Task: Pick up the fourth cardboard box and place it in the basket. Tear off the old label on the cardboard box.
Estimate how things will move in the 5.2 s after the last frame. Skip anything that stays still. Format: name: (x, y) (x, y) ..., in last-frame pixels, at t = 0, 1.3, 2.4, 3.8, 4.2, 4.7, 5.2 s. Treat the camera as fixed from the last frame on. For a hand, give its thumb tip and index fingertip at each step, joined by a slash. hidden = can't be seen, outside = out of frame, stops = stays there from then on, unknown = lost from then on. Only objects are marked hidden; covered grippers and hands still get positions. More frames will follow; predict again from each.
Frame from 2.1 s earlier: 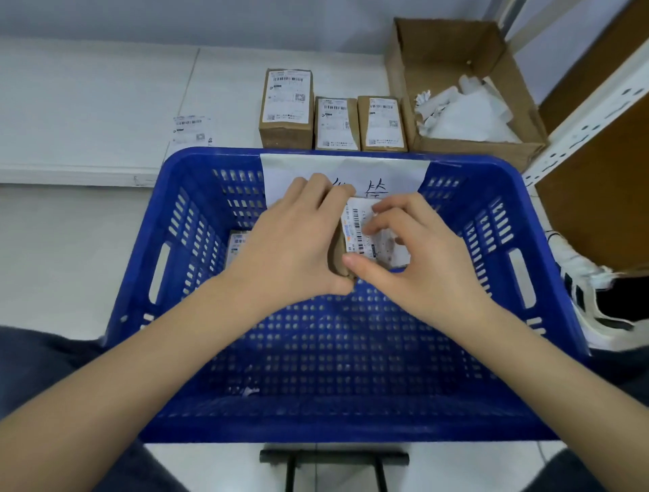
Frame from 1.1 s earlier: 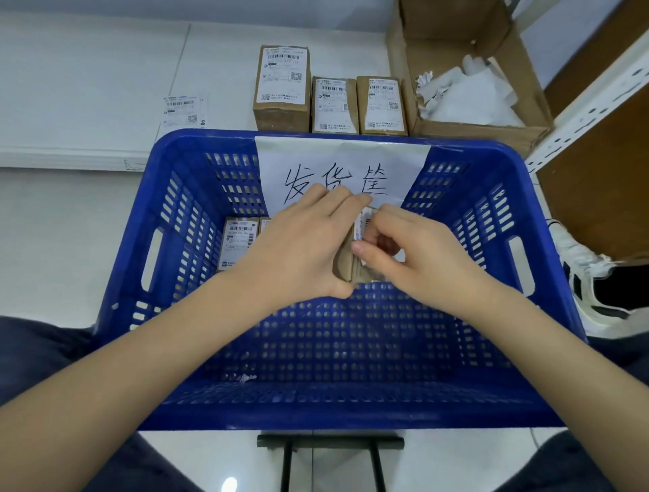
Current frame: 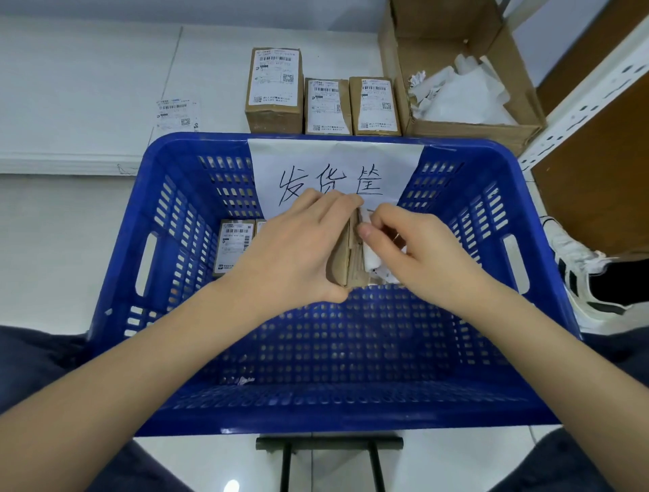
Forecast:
small taped cardboard box: (355, 252) (358, 217) (365, 228) (358, 230) (357, 234) (360, 232) (360, 224)
white shipping label: (373, 252) (376, 198) (390, 214) (369, 212) (366, 219) (374, 213) (388, 200)
left hand: (344, 298)/(351, 208) (351, 261)/(336, 172) (343, 269)/(352, 179) (362, 271)/(338, 174) (357, 276)/(340, 178) (362, 276)/(341, 169) (354, 268)/(340, 161)
right hand: (358, 223)/(377, 245) (366, 202)/(385, 225) (384, 220)/(400, 225) (372, 214)/(382, 219) (345, 241)/(365, 214) (369, 220)/(388, 232) (390, 194)/(417, 215)

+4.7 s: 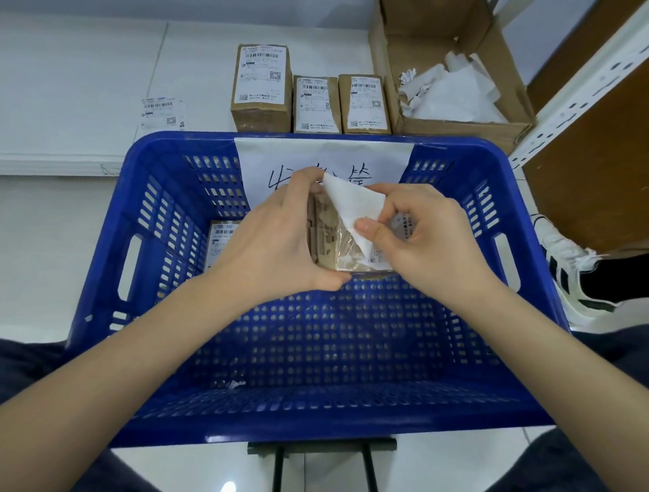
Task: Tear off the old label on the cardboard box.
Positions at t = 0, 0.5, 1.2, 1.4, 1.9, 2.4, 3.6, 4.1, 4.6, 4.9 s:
small taped cardboard box: (347, 233) (347, 225) (342, 232) (344, 228) (345, 215) (342, 215) (332, 198) (330, 197) (328, 193) (323, 181)
white shipping label: (361, 214) (374, 201) (374, 215) (378, 212) (384, 203) (378, 208) (367, 208) (367, 205) (362, 199) (364, 210)
left hand: (349, 278)/(327, 169) (342, 270)/(326, 161) (319, 281)/(318, 188) (325, 277)/(319, 185) (332, 263)/(312, 174) (326, 264)/(306, 184) (309, 246)/(296, 173) (309, 246)/(290, 176) (310, 243)/(287, 168) (295, 235)/(297, 161)
right hand: (356, 221)/(375, 233) (377, 194)/(404, 215) (367, 196)/(387, 215) (377, 192)/(395, 216) (385, 188)/(394, 202) (369, 203)/(378, 202) (397, 195)/(392, 191) (404, 204)/(395, 198) (400, 200)/(396, 199) (379, 211)/(369, 160)

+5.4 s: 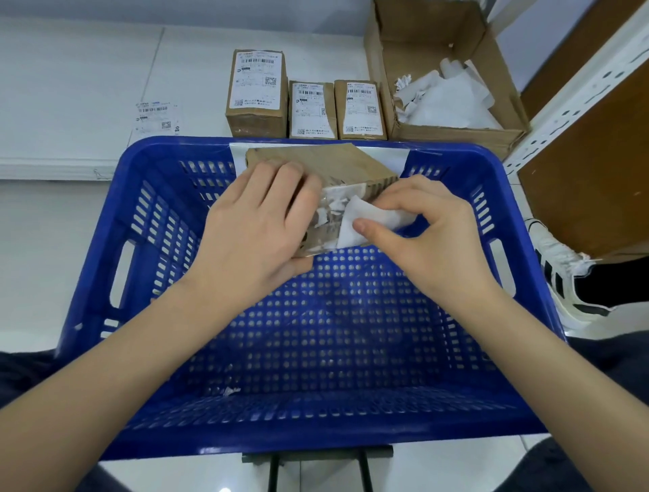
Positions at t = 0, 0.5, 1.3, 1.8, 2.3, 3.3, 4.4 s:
small taped cardboard box: (324, 196) (333, 210) (337, 219) (322, 211) stops
white shipping label: (365, 220) (367, 224) (372, 227) (353, 199) stops
left hand: (300, 251)/(293, 177) (317, 265)/(295, 190) (326, 271)/(302, 195) (319, 260)/(285, 191) (321, 261)/(278, 201) stops
right hand: (357, 221)/(362, 212) (361, 218)/(363, 211) (352, 248)/(358, 194) (373, 222)/(364, 190) (373, 216)/(379, 195) (372, 216)/(383, 214) (371, 215)/(381, 215)

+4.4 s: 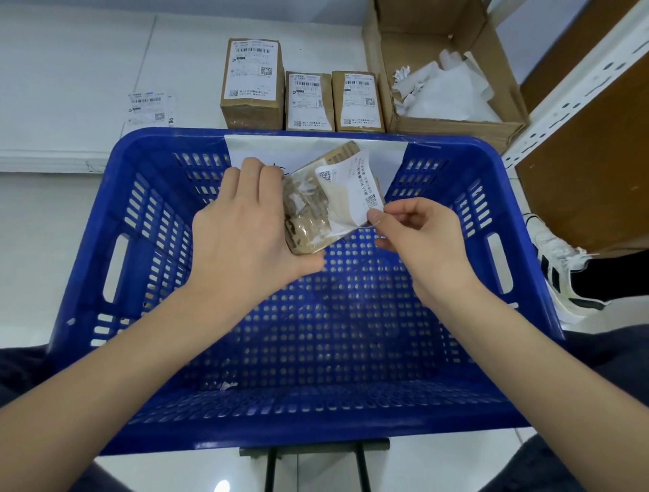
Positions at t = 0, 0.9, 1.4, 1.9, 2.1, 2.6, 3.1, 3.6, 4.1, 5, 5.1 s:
small taped cardboard box: (319, 203) (315, 214) (315, 219) (313, 238) (315, 254) (321, 266) (326, 268) (324, 260) (324, 236) (320, 232) (319, 232)
white shipping label: (350, 191) (345, 193) (346, 203) (339, 207) (339, 215) (345, 220) (343, 221) (345, 225) (366, 199) (360, 207) (359, 206)
left hand: (315, 257)/(270, 197) (317, 262)/(272, 194) (309, 279)/(279, 206) (318, 264)/(290, 195) (316, 271)/(306, 197) (321, 285)/(322, 206) (326, 292)/(326, 205) (324, 285)/(320, 209) (323, 267)/(304, 181) (308, 281)/(289, 200) (305, 285)/(286, 204)
right hand: (369, 208)/(378, 209) (350, 222)/(375, 197) (350, 231)/(370, 217) (357, 243)/(357, 204) (349, 251)/(347, 235) (360, 250)/(356, 257) (365, 241)/(362, 247) (333, 285)/(352, 264) (364, 207)/(357, 212) (363, 217)/(377, 200) (361, 217)/(372, 193)

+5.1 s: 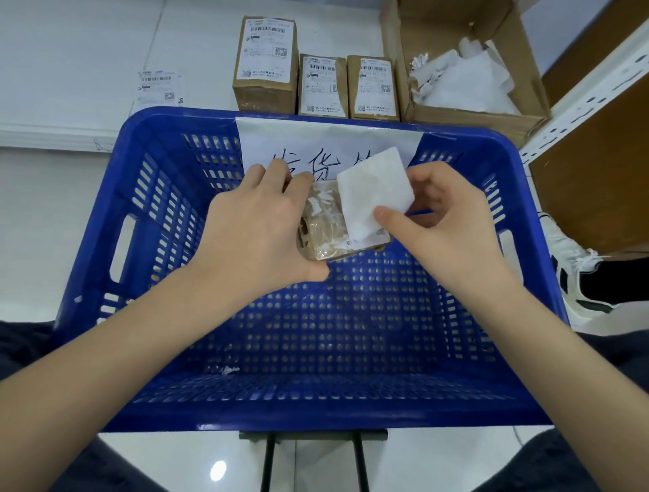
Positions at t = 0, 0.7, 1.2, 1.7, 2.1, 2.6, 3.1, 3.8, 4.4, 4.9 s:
small taped cardboard box: (331, 220) (321, 215) (324, 216) (321, 211) (334, 226) (336, 223) (343, 231) (336, 225) (343, 229) (334, 222)
white shipping label: (374, 194) (357, 219) (363, 222) (355, 214) (362, 218) (367, 217) (371, 226) (361, 219) (368, 221) (358, 216)
left hand: (315, 273)/(298, 190) (313, 259)/(296, 173) (318, 260)/(299, 172) (317, 259)/(297, 168) (316, 273)/(299, 192) (320, 276)/(297, 199) (324, 288)/(299, 216) (319, 283)/(296, 209) (325, 286)/(303, 213) (318, 278)/(296, 204)
right hand: (376, 206)/(388, 182) (379, 232)/(356, 211) (379, 214)/(365, 210) (368, 242)/(360, 221) (367, 211)/(377, 200) (372, 208)/(381, 200) (383, 208)/(387, 210) (364, 210)/(359, 217) (374, 199)/(364, 213) (366, 195)/(359, 210)

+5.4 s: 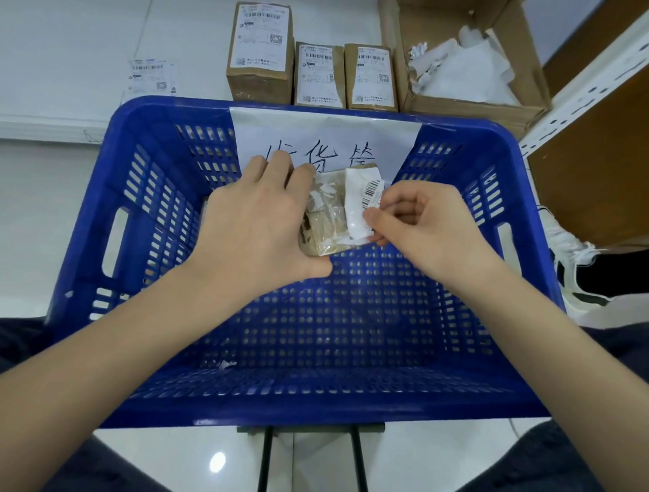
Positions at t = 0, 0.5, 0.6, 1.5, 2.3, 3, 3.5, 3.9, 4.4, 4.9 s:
small taped cardboard box: (334, 211) (337, 217) (340, 218) (336, 226) (339, 224) (337, 205) (328, 195) (327, 193) (323, 187) (286, 161)
white shipping label: (363, 203) (362, 209) (364, 209) (358, 212) (359, 218) (367, 191) (369, 187) (370, 187) (372, 184) (387, 173)
left hand: (322, 266)/(296, 194) (323, 273)/(300, 197) (320, 277)/(299, 200) (308, 287)/(291, 207) (321, 278)/(300, 201) (320, 274)/(290, 189) (325, 261)/(283, 181) (332, 250)/(288, 175) (334, 236)/(282, 177) (296, 202)/(231, 148)
right hand: (364, 213)/(371, 222) (368, 196)/(371, 207) (371, 194)/(374, 204) (345, 211)/(352, 201) (348, 201)/(360, 211) (368, 189)/(378, 204) (374, 190)/(376, 204) (372, 199)/(373, 214) (372, 204)/(374, 217) (403, 191)/(404, 206)

